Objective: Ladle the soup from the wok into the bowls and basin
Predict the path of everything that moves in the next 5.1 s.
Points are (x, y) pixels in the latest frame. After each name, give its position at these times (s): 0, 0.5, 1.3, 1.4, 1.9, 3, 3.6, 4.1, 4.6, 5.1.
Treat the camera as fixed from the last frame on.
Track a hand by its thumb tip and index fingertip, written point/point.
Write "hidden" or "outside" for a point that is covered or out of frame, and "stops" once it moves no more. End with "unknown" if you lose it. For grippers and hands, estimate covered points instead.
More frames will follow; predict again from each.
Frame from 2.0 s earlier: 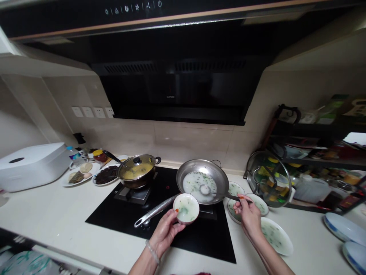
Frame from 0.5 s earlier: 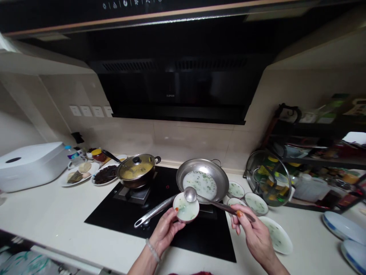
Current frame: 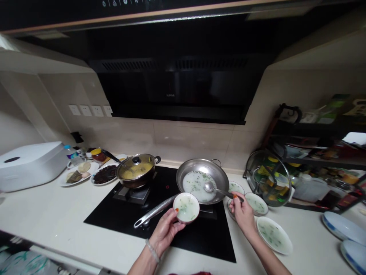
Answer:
metal soup ladle: (223, 193) (221, 196) (224, 196) (224, 195) (223, 195) (218, 208) (222, 197) stops
right hand: (233, 196)/(231, 193) (234, 194)/(232, 193) (239, 195)/(237, 195) (239, 195)/(237, 195) (239, 195)/(238, 195) (241, 223)/(233, 214) (236, 199)/(234, 196) (230, 197)/(229, 196) (234, 196)/(234, 197) (234, 197)/(235, 198)

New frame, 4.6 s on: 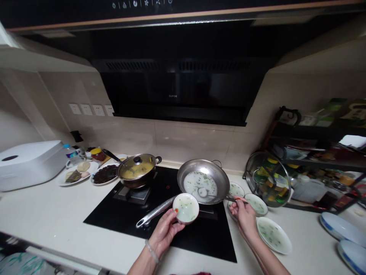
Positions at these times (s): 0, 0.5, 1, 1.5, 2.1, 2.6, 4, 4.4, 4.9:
metal soup ladle: (222, 197) (222, 198) (222, 198) (223, 197) (219, 202) (219, 205) (221, 195) stops
right hand: (236, 197)/(236, 197) (236, 198)/(236, 198) (237, 197)/(237, 198) (239, 197)/(238, 197) (242, 208)/(236, 203) (241, 214)/(234, 208) (234, 195)/(232, 194) (236, 195)/(235, 195) (236, 195)/(236, 195)

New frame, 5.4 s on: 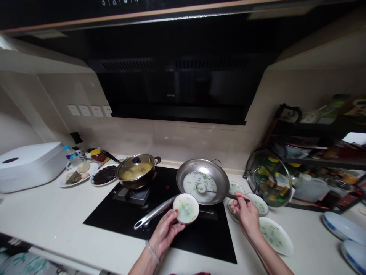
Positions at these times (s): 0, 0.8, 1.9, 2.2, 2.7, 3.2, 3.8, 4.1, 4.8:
metal soup ladle: (222, 194) (216, 208) (218, 199) (220, 198) (220, 197) (222, 195) (216, 198) (217, 204) (223, 194)
left hand: (178, 212)/(178, 209) (177, 211)/(177, 209) (177, 211)/(177, 208) (177, 211)/(177, 207) (178, 210)/(177, 208) (178, 209)/(178, 207) (179, 207)/(179, 204) stops
right hand: (238, 194)/(237, 194) (238, 218)/(229, 212) (231, 199)/(228, 197) (235, 197)/(233, 196) (236, 196)/(235, 197) (238, 194)/(236, 193) (237, 201)/(232, 197) (236, 219)/(228, 210) (234, 199)/(231, 195)

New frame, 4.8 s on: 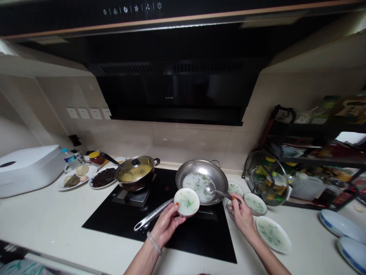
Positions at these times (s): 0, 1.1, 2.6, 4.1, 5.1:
metal soup ladle: (222, 194) (225, 196) (224, 194) (256, 200) (268, 198)
small bowl with dark rim: (186, 202) (187, 205) (188, 208) (227, 234) (253, 249)
left hand: (179, 205)/(179, 202) (179, 207)/(179, 204) (180, 210)/(180, 207) (218, 233)/(214, 229) (247, 252)/(242, 245)
right hand: (232, 199)/(229, 195) (239, 195)/(237, 195) (243, 196)/(241, 195) (287, 209)/(284, 205) (297, 200)/(292, 198)

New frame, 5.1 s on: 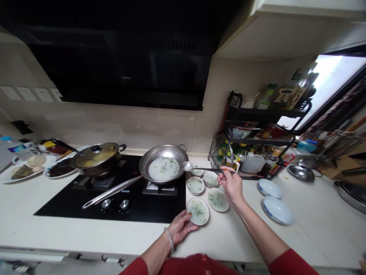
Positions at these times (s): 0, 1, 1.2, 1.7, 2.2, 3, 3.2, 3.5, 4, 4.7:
metal soup ladle: (206, 170) (198, 170) (192, 173) (185, 171) (188, 170) (195, 168) (192, 168) (178, 171) (171, 169) (171, 171)
blue-and-white bowl: (278, 211) (278, 211) (278, 211) (278, 211) (256, 217) (221, 226) (214, 227) (175, 210) (151, 198) (150, 190)
left hand: (192, 214)/(191, 210) (194, 208)/(193, 209) (195, 215)/(194, 220) (217, 220)/(218, 226) unknown
right hand: (224, 168)/(223, 168) (213, 169)/(212, 168) (205, 171)/(202, 171) (191, 175)/(185, 172) (193, 180)/(186, 176) (203, 172)/(196, 169) (201, 171)/(195, 168) (186, 171)/(184, 169) (175, 170)/(176, 168) (179, 169)/(181, 169)

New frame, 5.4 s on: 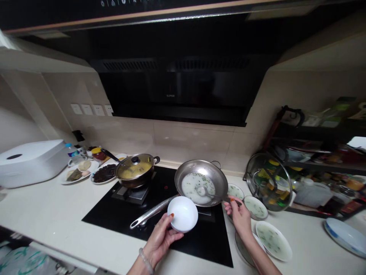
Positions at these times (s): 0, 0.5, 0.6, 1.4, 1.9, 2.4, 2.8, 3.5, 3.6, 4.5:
metal soup ladle: (218, 196) (220, 198) (220, 197) (222, 196) (217, 198) (212, 203) (219, 193) (216, 197) stops
blue-and-white bowl: (182, 214) (184, 214) (185, 214) (183, 219) (183, 209) (185, 202) (184, 203) (183, 207) (183, 207) (206, 240)
left hand: (174, 214)/(174, 214) (176, 214)/(175, 214) (176, 214)/(175, 214) (175, 220)/(173, 219) (174, 209)/(174, 209) (176, 202)/(176, 202) (176, 203)/(176, 202) (174, 206)/(175, 205) (175, 207)/(176, 206) (197, 237)/(197, 236)
right hand: (232, 198)/(230, 196) (234, 199)/(233, 198) (235, 199)/(233, 197) (238, 197)/(236, 196) (239, 197)/(235, 195) (231, 214)/(225, 206) (233, 200)/(230, 195) (228, 196)/(227, 196) (229, 196)/(228, 196) (231, 200)/(230, 199)

